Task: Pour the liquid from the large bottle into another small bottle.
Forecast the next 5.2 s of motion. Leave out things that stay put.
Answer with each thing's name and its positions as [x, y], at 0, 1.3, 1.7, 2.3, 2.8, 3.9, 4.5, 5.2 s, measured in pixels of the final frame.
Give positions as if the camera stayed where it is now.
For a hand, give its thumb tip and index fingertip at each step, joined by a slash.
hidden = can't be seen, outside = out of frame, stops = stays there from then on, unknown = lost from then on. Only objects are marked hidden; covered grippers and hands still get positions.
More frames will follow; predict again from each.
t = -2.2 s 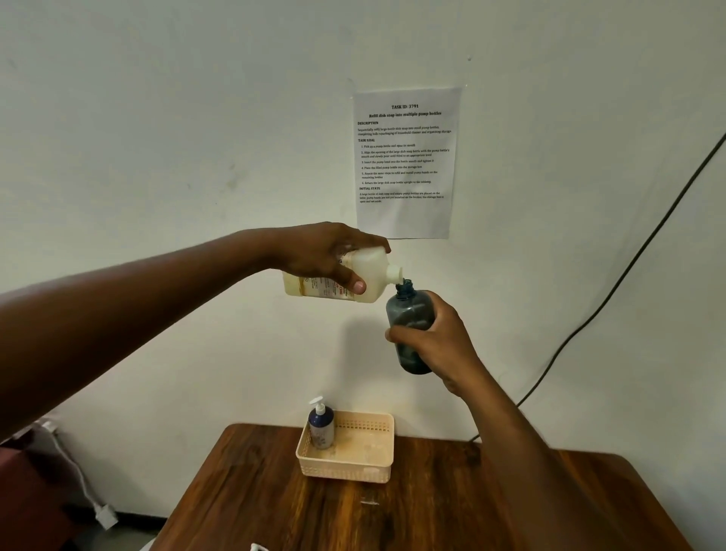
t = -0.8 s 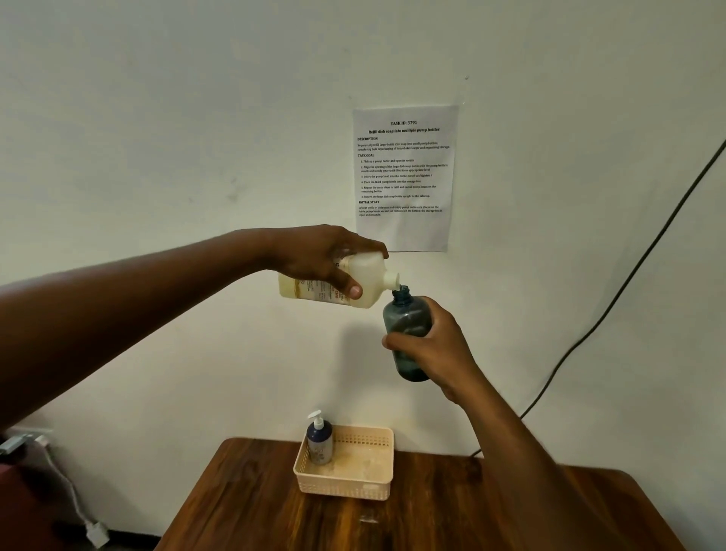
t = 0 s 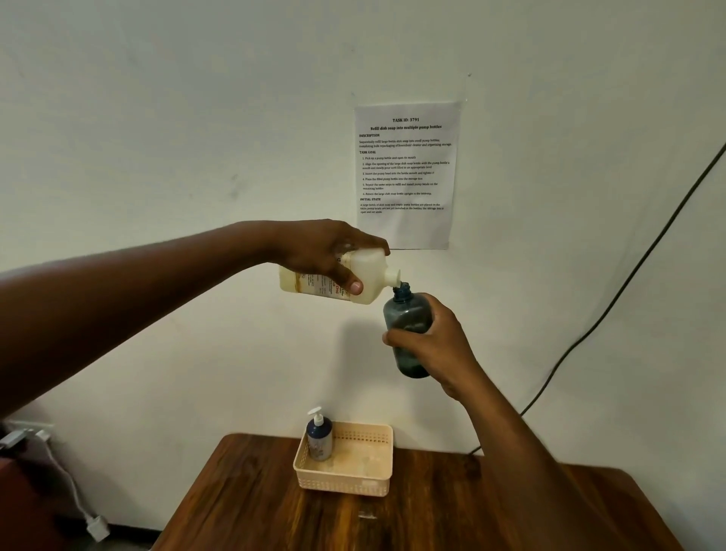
large translucent white soap bottle: [336, 276] [333, 272] [331, 271] [330, 270] [331, 270] [336, 284] [324, 383] [292, 517]
small dark green bottle: [410, 331] [407, 330] [407, 330] [404, 331] [405, 330] [407, 330] [395, 380] [342, 479]
left hand: [361, 286]/[387, 246] [362, 285]/[388, 249] [363, 285]/[389, 247] [358, 284]/[385, 249] [360, 285]/[385, 254] [367, 292]/[383, 253] [326, 388]/[321, 347] [290, 537]/[286, 490]
right hand: [383, 333]/[402, 297] [382, 333]/[399, 297] [380, 331]/[398, 295] [379, 334]/[395, 299] [379, 332]/[396, 297] [381, 330]/[402, 296] [365, 382]/[390, 351] [313, 494]/[338, 448]

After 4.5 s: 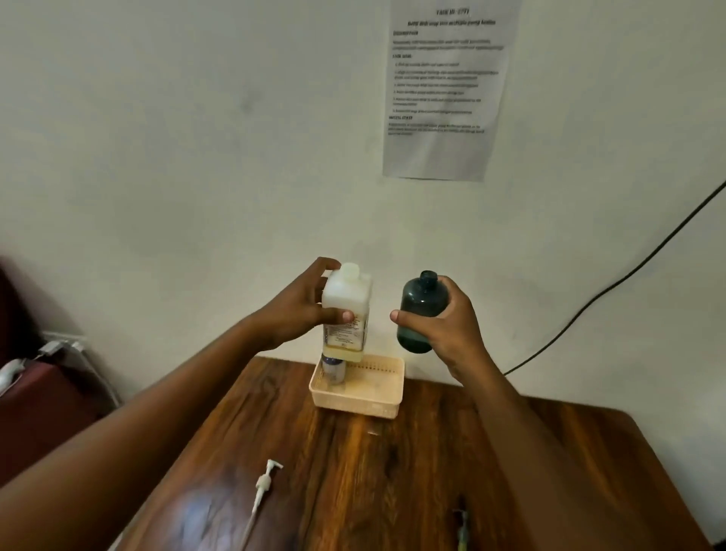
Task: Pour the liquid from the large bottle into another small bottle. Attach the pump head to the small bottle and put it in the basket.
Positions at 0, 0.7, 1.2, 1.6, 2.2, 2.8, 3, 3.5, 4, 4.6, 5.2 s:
large translucent white soap bottle: [346, 312] [310, 431] [291, 473] stops
small dark green bottle: [421, 312] [359, 402] [348, 426] [352, 423] [453, 456] [540, 526] [540, 530] [489, 475] [415, 389] [385, 333] [395, 317]
dark pump head with yellowish tube: [463, 525] [463, 525] [463, 525] [463, 525] [463, 525] outside outside [423, 468] [385, 319] [379, 209] [396, 252]
left hand: [349, 317]/[344, 276] [309, 447]/[304, 407] [289, 491]/[284, 454] [311, 470]/[289, 418] [415, 501]/[404, 431] outside/[480, 507] [476, 546]/[475, 515] [430, 460]/[439, 435] [387, 320]/[394, 295] [387, 211]/[379, 172] [402, 260]/[398, 221]
right hand: [390, 313]/[417, 283] [331, 413]/[355, 374] [324, 433]/[347, 401] [327, 430]/[351, 399] [425, 457]/[450, 429] [506, 523]/[534, 498] [507, 529]/[533, 502] [461, 480]/[482, 451] [386, 393]/[412, 361] [359, 333]/[384, 301] [367, 314]/[393, 286]

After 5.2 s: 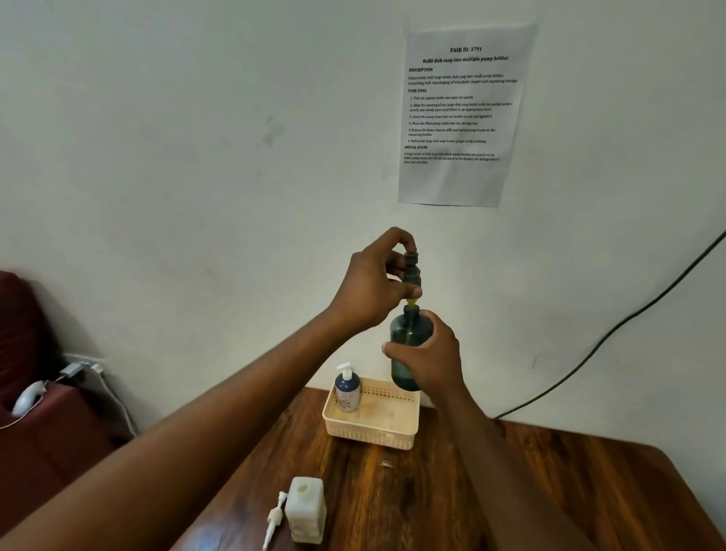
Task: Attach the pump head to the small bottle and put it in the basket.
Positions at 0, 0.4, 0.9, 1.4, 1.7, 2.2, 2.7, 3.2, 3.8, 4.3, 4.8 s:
small dark green bottle: [411, 347] [417, 345] [426, 341] [434, 337] [437, 335] [439, 331] [441, 332] [441, 334] [443, 337] [442, 334] [445, 329]
dark pump head with yellowish tube: [412, 283] [418, 289] [427, 282] [439, 277] [442, 272] [444, 265] [446, 263] [442, 265] [445, 264] [445, 263] [449, 259]
left hand: [417, 290]/[413, 252] [422, 298]/[421, 267] [434, 300]/[424, 262] [432, 287]/[441, 274] [450, 285]/[443, 274] [451, 278]/[451, 267] [449, 274]/[460, 271] [441, 277]/[453, 270] [443, 279]/[455, 279] [450, 277]/[451, 279] [457, 274]/[451, 272]
right hand: [383, 343]/[408, 315] [388, 335]/[415, 309] [396, 331]/[421, 307] [404, 326]/[429, 301] [405, 321]/[433, 294] [407, 315]/[433, 286] [412, 324]/[424, 293] [411, 326]/[424, 292] [417, 331]/[418, 302] [411, 326]/[424, 293] [412, 316]/[432, 283]

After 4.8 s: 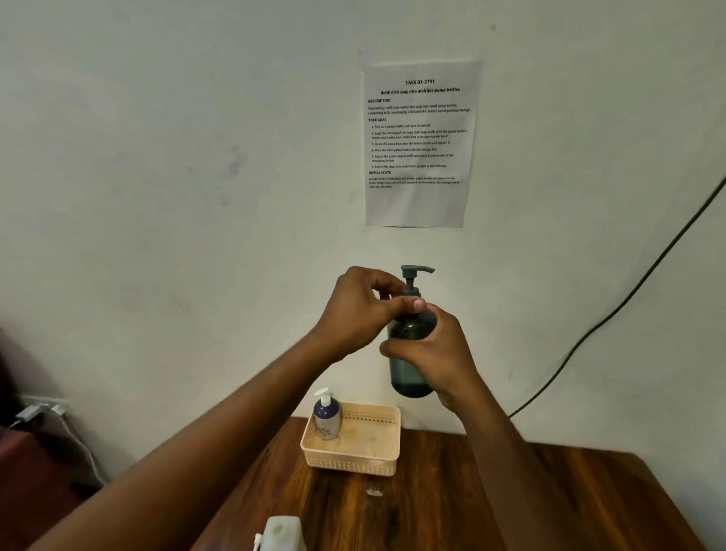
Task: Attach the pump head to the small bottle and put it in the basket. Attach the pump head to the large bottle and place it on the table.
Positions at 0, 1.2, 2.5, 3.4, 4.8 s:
large translucent white soap bottle: [282, 537] [282, 537] [282, 537] [282, 537] [333, 533]
small dark green bottle: [412, 352] [378, 373] [347, 413] [349, 419] [349, 419]
dark pump head with yellowish tube: [411, 283] [377, 329] [352, 400] stops
white pump head with tube: [258, 544] [258, 544] [258, 544] [258, 544] [270, 528]
left hand: [419, 297]/[413, 295] [327, 340]/[314, 309] [304, 402]/[293, 385] [285, 436]/[271, 415] [279, 529]/[285, 524]
right hand: [377, 342]/[397, 307] [354, 362]/[377, 340] [334, 424]/[353, 402] [324, 446]/[356, 407] outside/[340, 501]

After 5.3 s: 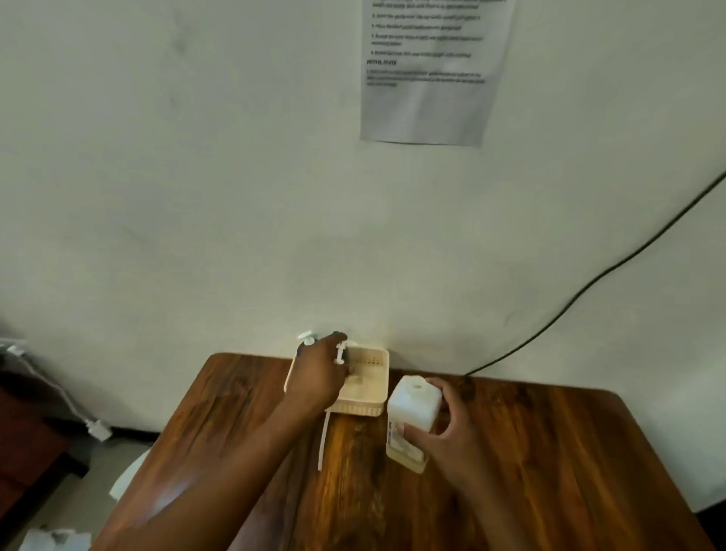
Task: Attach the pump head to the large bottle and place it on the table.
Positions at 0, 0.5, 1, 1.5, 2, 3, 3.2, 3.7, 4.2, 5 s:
large translucent white soap bottle: [412, 423] [455, 319] [448, 302] [460, 281] [462, 272] [465, 267] [467, 268] [470, 266] [474, 260] [469, 265]
white pump head with tube: [338, 366] [416, 177] [516, 24] [507, 124] [495, 160] [494, 159] [494, 163] [502, 158] [506, 143] [491, 143]
left hand: [347, 369]/[349, 338] [437, 175]/[426, 125] [548, 9]/outside [535, 118]/[517, 50] [518, 183]/[507, 124] [521, 178]/[488, 172] [511, 189]/[486, 181] [496, 177]/[511, 167] [516, 164]/[524, 163] [510, 170]/[497, 179]
right hand: [394, 429]/[424, 379] [448, 322]/[480, 274] [439, 298]/[476, 246] [450, 273]/[491, 223] [453, 256]/[493, 212] [454, 249]/[494, 208] [455, 250]/[495, 211] [463, 245]/[500, 205] [472, 233]/[506, 189] [462, 243]/[496, 191]

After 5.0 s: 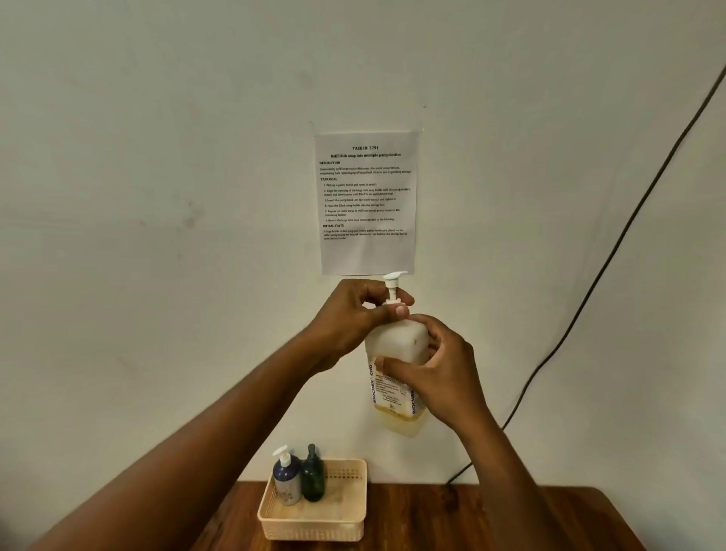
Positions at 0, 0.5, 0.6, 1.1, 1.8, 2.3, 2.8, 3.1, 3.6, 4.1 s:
large translucent white soap bottle: [398, 371] [401, 371] [403, 371] [407, 374] [420, 405] [408, 406] [402, 437] [403, 443] [406, 463] [411, 469]
white pump head with tube: [392, 289] [398, 289] [399, 290] [401, 292] [420, 311] [402, 336] [400, 391] [403, 412] [409, 441] [415, 450]
left hand: [405, 306]/[402, 310] [410, 306]/[413, 304] [405, 306]/[411, 302] [415, 313]/[399, 319] [424, 326]/[427, 332] [411, 350]/[407, 349] [398, 398]/[392, 386] [375, 421]/[366, 405] [367, 450]/[356, 430] [370, 458]/[359, 438]
right hand: [378, 358]/[403, 318] [384, 357]/[405, 318] [386, 356]/[406, 316] [388, 362]/[408, 321] [417, 386]/[395, 352] [402, 400]/[399, 362] [390, 432]/[403, 401] [393, 447]/[404, 415] [403, 471]/[412, 441] [412, 481]/[418, 448]

